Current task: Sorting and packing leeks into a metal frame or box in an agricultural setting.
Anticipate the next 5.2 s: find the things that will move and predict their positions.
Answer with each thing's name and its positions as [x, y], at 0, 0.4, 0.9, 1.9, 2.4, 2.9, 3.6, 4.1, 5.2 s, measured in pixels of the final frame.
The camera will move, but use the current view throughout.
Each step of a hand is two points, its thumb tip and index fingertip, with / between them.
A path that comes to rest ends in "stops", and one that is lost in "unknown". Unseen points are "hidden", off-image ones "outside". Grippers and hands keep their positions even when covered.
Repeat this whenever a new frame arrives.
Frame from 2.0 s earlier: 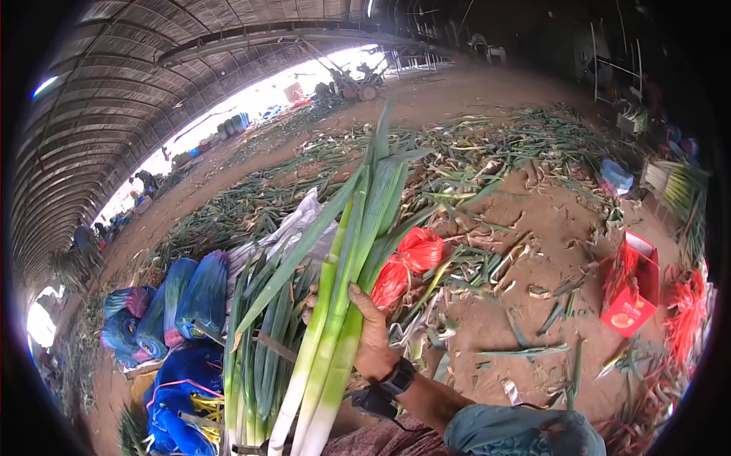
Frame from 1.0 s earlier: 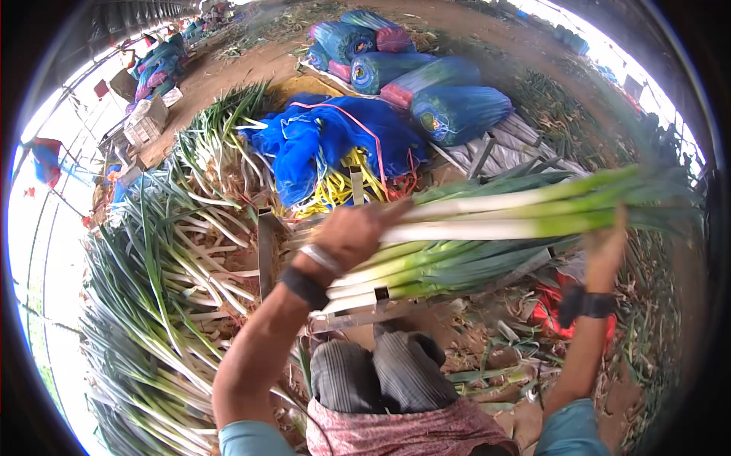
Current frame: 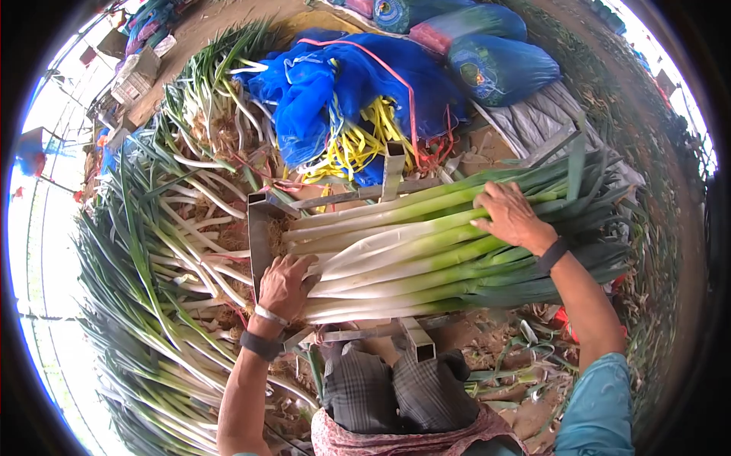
bunch of leeks: [443, 234] [434, 238] [444, 239] [437, 210] [454, 206] [451, 211] hidden hidden hidden
bunch of leeks: hidden hidden hidden hidden hidden hidden [168, 353] [158, 339] [193, 434]
left hand: [315, 278]/[312, 260] [313, 261]/[322, 250] [326, 276]/[324, 260] [331, 218]/[330, 221] [311, 227]/[311, 225] [243, 346]/[242, 334] [279, 425]/[271, 418] [221, 371]/[202, 374] outside
right hand: [477, 222]/[480, 203] [482, 218]/[467, 200] [500, 236]/[488, 213] [455, 195]/[445, 184] [459, 195]/[453, 169] [470, 222]/[463, 187] [461, 277]/[460, 252] [473, 271]/[472, 253] [298, 439]/[284, 358]

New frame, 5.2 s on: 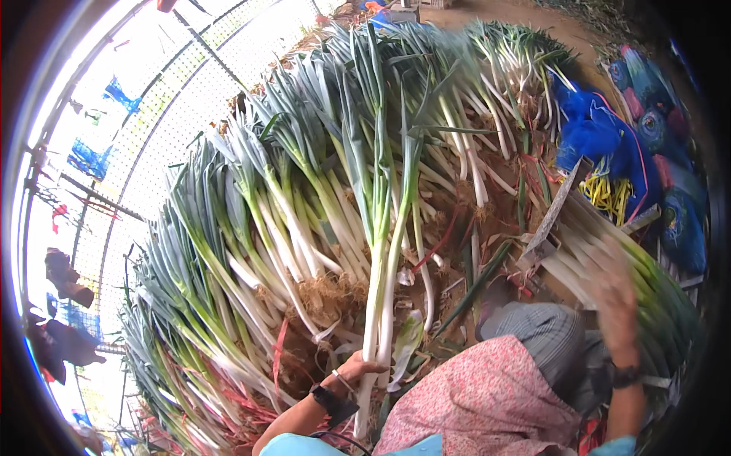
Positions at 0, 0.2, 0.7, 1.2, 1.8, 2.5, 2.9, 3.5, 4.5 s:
bunch of leeks: [386, 234] [382, 278] [369, 310] [471, 311] [485, 310] [625, 361] hidden [665, 271] [667, 289]
left hand: [386, 369]/[390, 356] [390, 410]/[393, 396] [373, 399]/[369, 374] [467, 353]/[431, 294] [462, 326]/[433, 288] [420, 333]/[424, 302] [615, 250]/[648, 235] [572, 209]/[584, 204] [574, 257]/[593, 236]
right hand: [607, 288]/[607, 240] [394, 285]/[420, 273] [394, 283]/[387, 253] [477, 338]/[487, 293] [463, 341]/[486, 286] unknown

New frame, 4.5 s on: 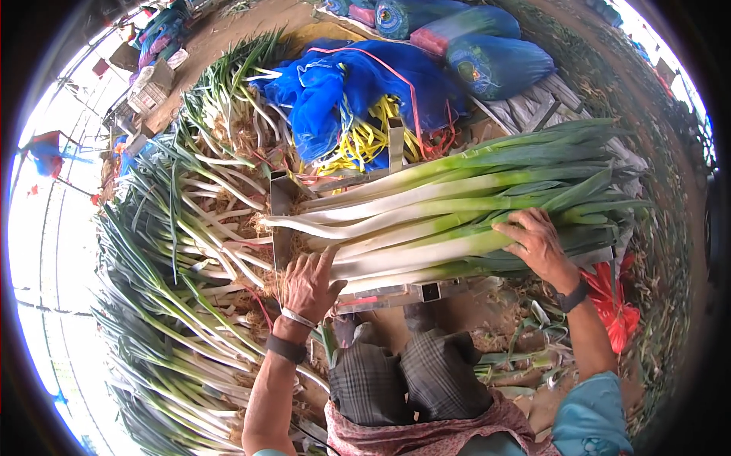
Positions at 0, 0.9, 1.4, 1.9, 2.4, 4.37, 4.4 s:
bunch of leeks: [463, 226] [433, 212] [439, 207] [428, 208] [414, 216] hidden hidden
bunch of leeks: hidden hidden hidden [185, 232] [185, 232] [204, 317] [211, 327]
left hand: [338, 283]/[335, 249] [352, 227]/[346, 196] [351, 223]/[353, 201] [350, 224]/[349, 219] [353, 223]/[353, 203] [293, 402]/[300, 402] [303, 412]/[310, 412]
right hand: [505, 253]/[495, 230] [467, 200]/[452, 183] [454, 196]/[439, 182] [465, 196]/[451, 184] [476, 203]/[464, 184] [478, 215]/[478, 204] [476, 216]/[476, 203]

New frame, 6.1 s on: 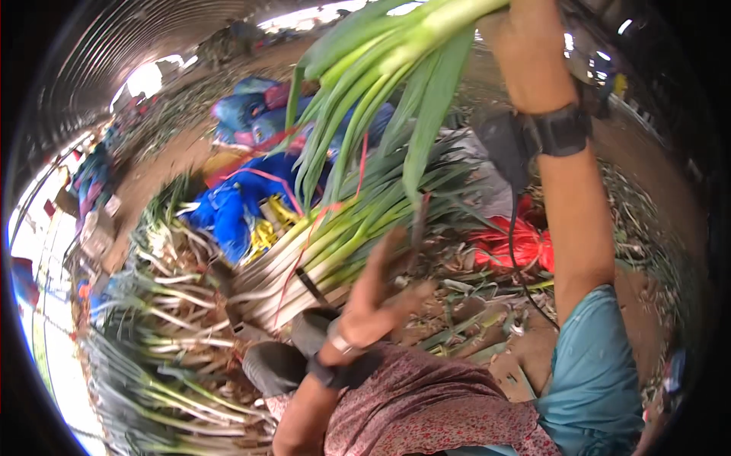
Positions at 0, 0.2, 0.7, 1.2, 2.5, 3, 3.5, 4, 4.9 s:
bunch of leeks: [428, 32] [490, 57] [584, 116] [687, 248] [451, 161] [330, 223] [326, 241] [331, 245] [325, 242]
red plastic string: [320, 214] [342, 237] [321, 194] [393, 236] [302, 258] hidden hidden hidden hidden
left hand: [419, 299]/[389, 237] [541, 236]/[521, 196] [409, 221]/[387, 175] [362, 273]/[356, 241] [244, 274]/[244, 270] outside [278, 312]/[272, 295] [299, 306]/[288, 287] [302, 318]/[293, 299]
right hand: outside [536, 14]/[535, 9] [658, 94]/[653, 87] [693, 238]/[698, 241] [477, 176]/[479, 154] [345, 212]/[326, 207] [347, 257]/[337, 252] [344, 268]/[328, 257] [352, 232]/[341, 226]

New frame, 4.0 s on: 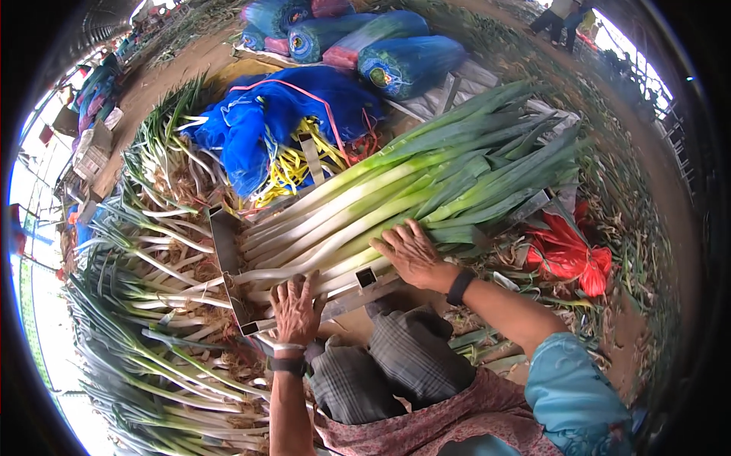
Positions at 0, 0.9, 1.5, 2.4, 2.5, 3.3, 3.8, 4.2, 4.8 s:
bunch of leeks: [386, 226] [396, 219] [409, 228] [396, 229] [394, 228] [395, 235] [394, 246] [387, 249] [414, 234]
left hand: [324, 299]/[311, 271] [325, 312]/[317, 289] [304, 286]/[294, 273] [313, 286]/[306, 262] [308, 284]/[301, 264] [317, 301]/[312, 292] [300, 314]/[296, 301] [265, 313]/[263, 296] [285, 286]/[286, 274]
right hand: [394, 255]/[374, 237] [416, 210]/[403, 199] [431, 239]/[416, 230] [405, 226]/[385, 212] [409, 220]/[389, 208] [421, 251]/[397, 241] [433, 286]/[428, 279] [466, 244]/[447, 233] [487, 203]/[486, 200]

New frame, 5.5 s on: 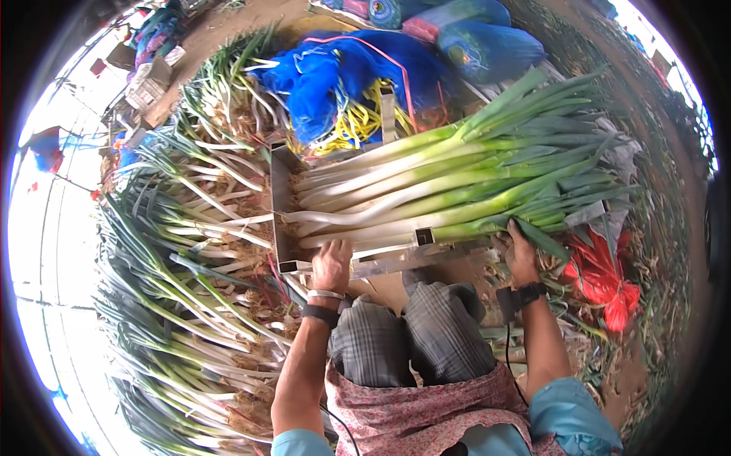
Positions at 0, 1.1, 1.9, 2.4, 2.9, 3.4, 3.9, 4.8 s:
bunch of leeks: [451, 219] [464, 201] stops
left hand: [346, 254]/[347, 246] [349, 246]/[350, 245] [350, 248]/[348, 246] [351, 249]/[350, 246] [348, 288]/[346, 268] [272, 339]/[249, 338] [286, 313]/[273, 310] [286, 324]/[283, 330]
right hand: [509, 220]/[507, 219] [591, 146]/[595, 153] [613, 247]/[620, 235] [464, 218]/[466, 209] [480, 215]/[485, 196] [488, 202]/[502, 171] [491, 204]/[502, 172] [517, 188]/[519, 164]

